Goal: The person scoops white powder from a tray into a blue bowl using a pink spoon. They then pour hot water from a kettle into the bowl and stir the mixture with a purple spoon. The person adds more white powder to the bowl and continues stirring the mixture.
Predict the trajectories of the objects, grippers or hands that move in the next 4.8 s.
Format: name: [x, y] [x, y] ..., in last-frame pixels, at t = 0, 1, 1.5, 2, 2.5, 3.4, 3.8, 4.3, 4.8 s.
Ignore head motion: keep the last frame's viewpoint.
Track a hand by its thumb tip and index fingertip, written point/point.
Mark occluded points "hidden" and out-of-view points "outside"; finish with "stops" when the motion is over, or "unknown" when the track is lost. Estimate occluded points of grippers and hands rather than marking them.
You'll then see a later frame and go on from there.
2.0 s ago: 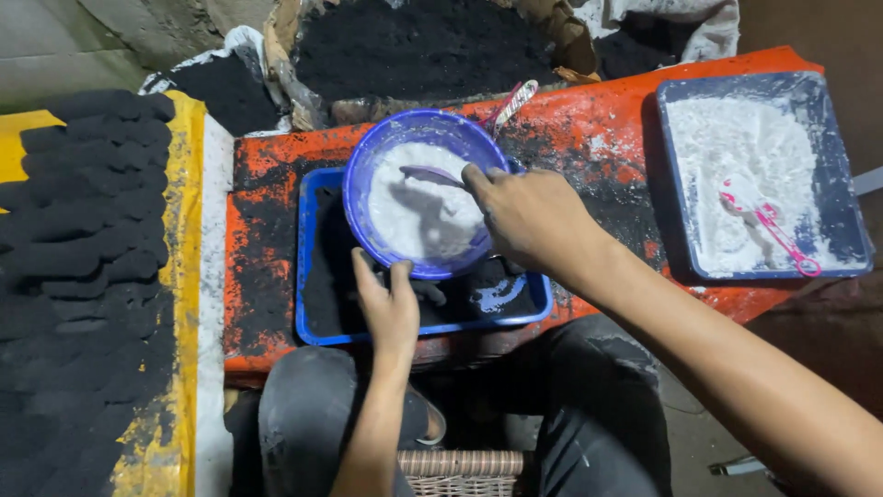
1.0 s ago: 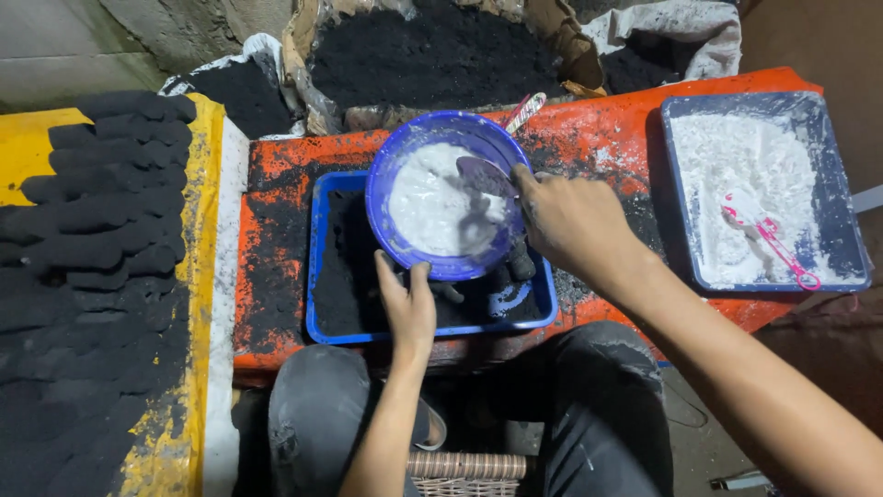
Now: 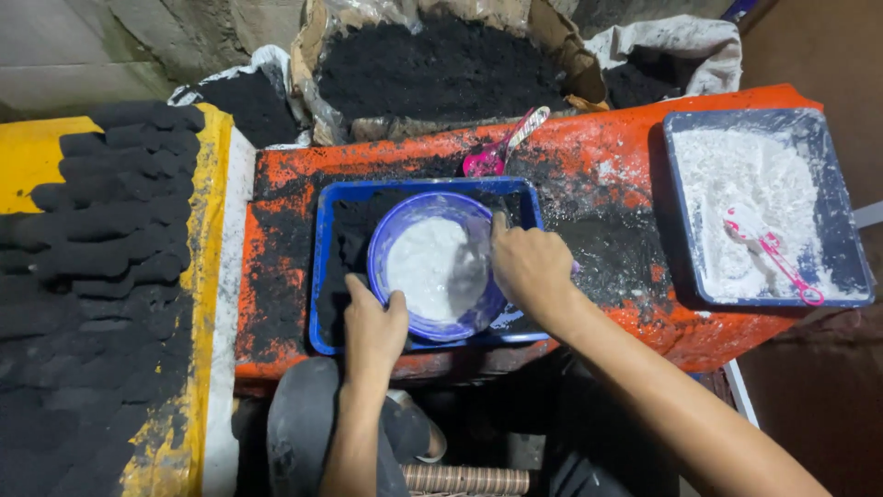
purple plastic spoon: [505, 254] [452, 224] [446, 250] [457, 210] [509, 231] [484, 284] [465, 292] [498, 208] [480, 241]
left hand: [396, 291]/[356, 274] [379, 260]/[362, 238] [369, 253]/[360, 245] [376, 255]/[367, 243] [379, 260]/[376, 250] [381, 256]/[376, 245] stops
right hand: [509, 255]/[502, 219] [448, 233]/[455, 229] [458, 270]/[463, 259] [456, 219]/[431, 214] [502, 253]/[513, 250] [471, 286]/[489, 300] [446, 290]/[460, 297] [488, 226]/[491, 215] [470, 247]/[477, 247]

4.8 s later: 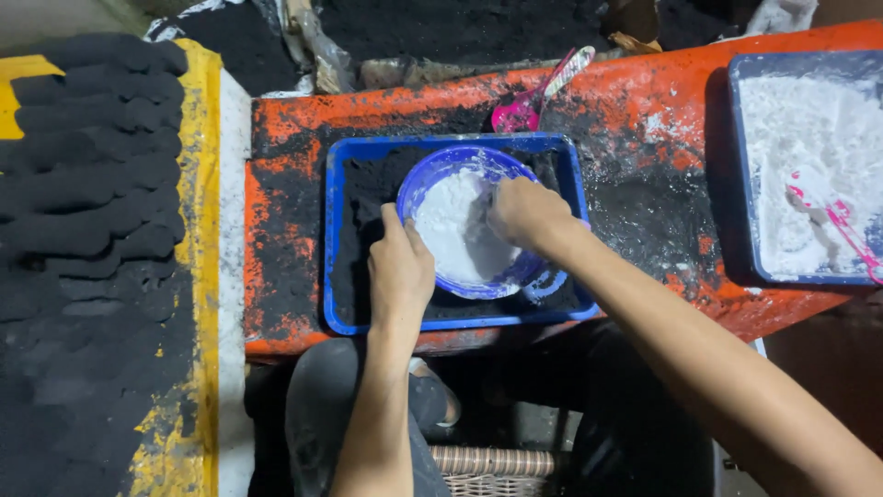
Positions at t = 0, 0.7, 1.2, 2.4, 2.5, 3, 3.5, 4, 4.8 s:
purple plastic spoon: [510, 208] [549, 196] [556, 217] [533, 217] [537, 221] [543, 256] [530, 204] [501, 205] [532, 216]
right hand: [500, 215]/[506, 215] [525, 203]/[510, 185] [534, 218]/[536, 208] [517, 205]/[520, 206] [519, 210]/[521, 214] [522, 257]/[529, 258] [513, 186]/[513, 197] [476, 217]/[483, 220] [514, 231]/[522, 231]

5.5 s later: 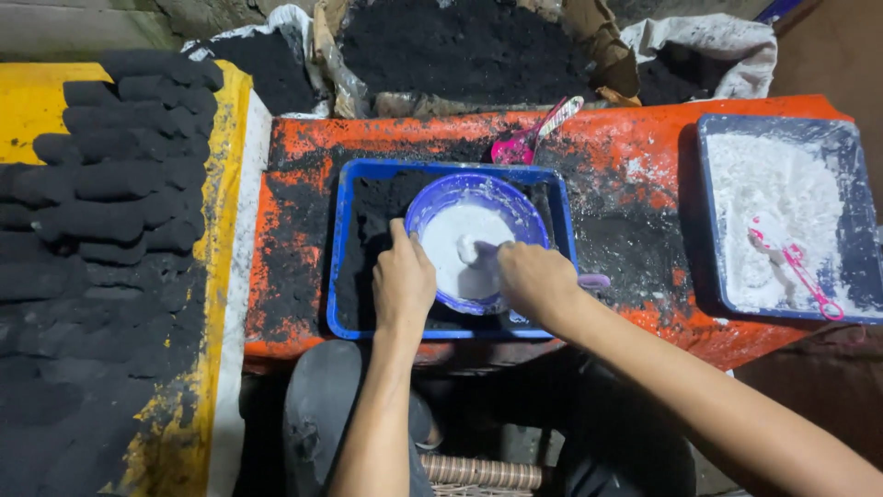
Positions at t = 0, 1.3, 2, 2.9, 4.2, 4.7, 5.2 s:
purple plastic spoon: [527, 269] [537, 235] [528, 278] [492, 237] [539, 235] [537, 215] [499, 244]
right hand: [514, 269]/[516, 267] [513, 228]/[518, 232] [511, 275]/[516, 275] [470, 243]/[480, 235] [519, 241]/[524, 235] [517, 223]/[522, 224] [480, 239]/[484, 246]

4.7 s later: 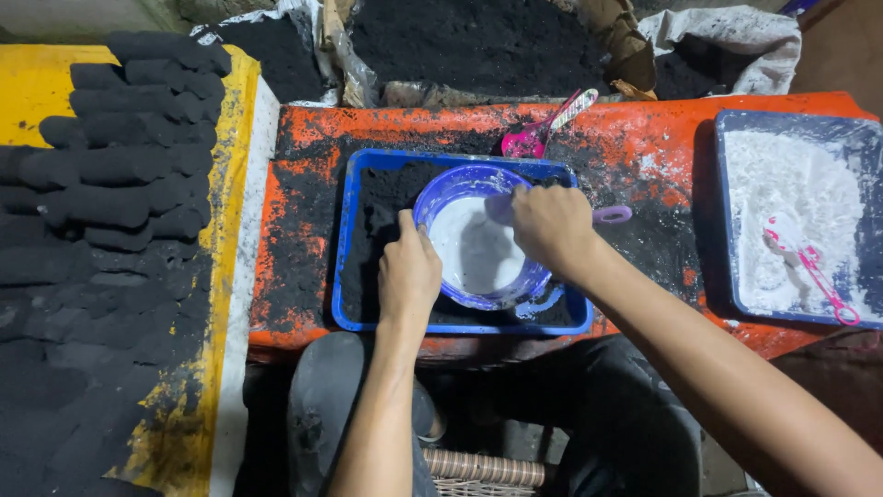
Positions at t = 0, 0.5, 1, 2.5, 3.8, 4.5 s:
round blue plastic bowl: [486, 236] [483, 233] [485, 236] [490, 240] [489, 238] [484, 211]
purple plastic spoon: [549, 211] [509, 240] [530, 236] [499, 262] [503, 262] [524, 207]
left hand: [421, 232]/[410, 216] [419, 231]/[409, 215] [420, 232]/[411, 218] [425, 231]/[414, 216] [423, 228]/[423, 220] [421, 203]/[419, 196]
right hand: [528, 218]/[533, 219] [490, 234]/[494, 241] [511, 249]/[514, 250] [476, 271]/[489, 271] [497, 264]/[498, 267] [527, 215]/[516, 186]

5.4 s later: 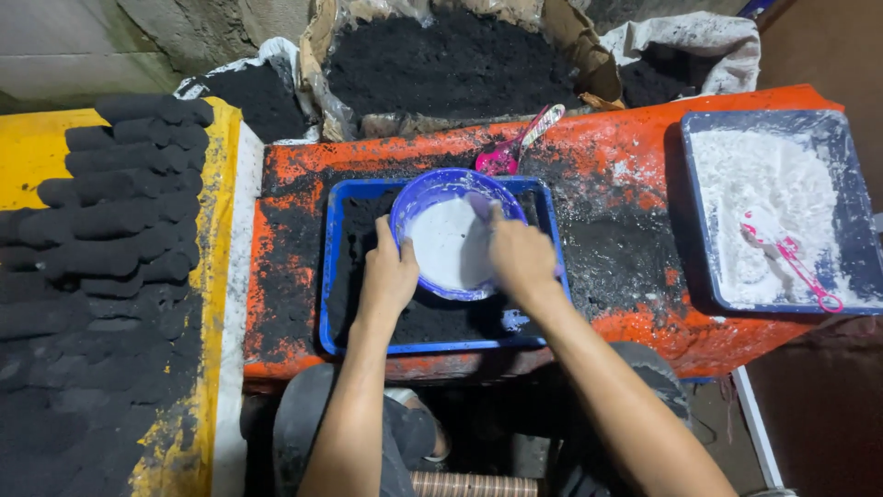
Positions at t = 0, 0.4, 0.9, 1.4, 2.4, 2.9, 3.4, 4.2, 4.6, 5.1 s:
purple plastic spoon: [505, 231] [486, 266] [489, 210] [518, 261] [476, 249] [524, 237] [494, 257] [519, 237] [497, 230] [490, 268]
left hand: [411, 243]/[396, 219] [405, 237]/[397, 222] [402, 241]/[396, 223] [400, 241]/[395, 223] [398, 238]/[390, 222] stops
right hand: [499, 236]/[498, 208] [469, 282]/[478, 265] [485, 214]/[472, 204] [507, 259]/[511, 261] [466, 243]/[472, 248] [515, 228]/[506, 202] [481, 266]/[479, 259] [503, 258]/[521, 252] [493, 245]/[498, 232] [475, 274]/[462, 237]

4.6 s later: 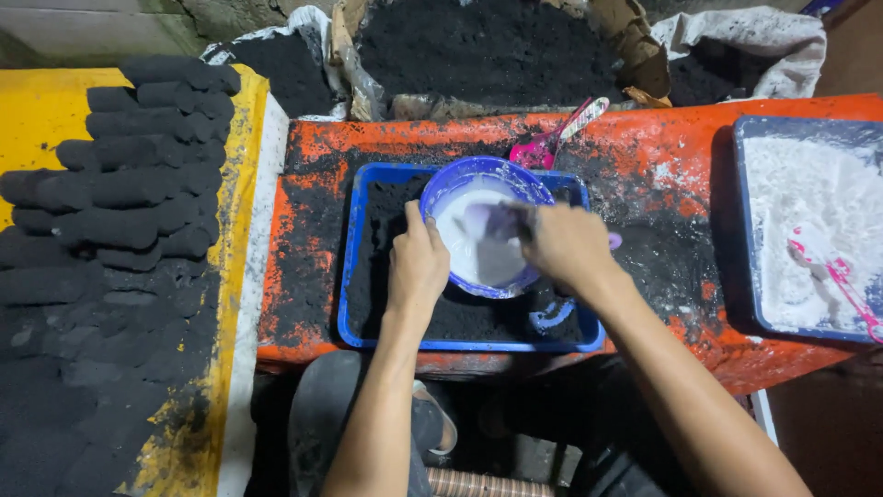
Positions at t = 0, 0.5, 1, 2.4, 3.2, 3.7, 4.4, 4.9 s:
purple plastic spoon: [533, 228] [522, 268] [543, 189] [548, 261] [542, 254] [514, 224] [512, 231] [564, 221]
right hand: [528, 244]/[532, 230] [506, 273]/[495, 233] [534, 197]/[519, 184] [538, 264]/[547, 262] [536, 255]/[539, 255] [513, 219]/[513, 229] [514, 228]/[514, 238] [547, 235]/[544, 201]

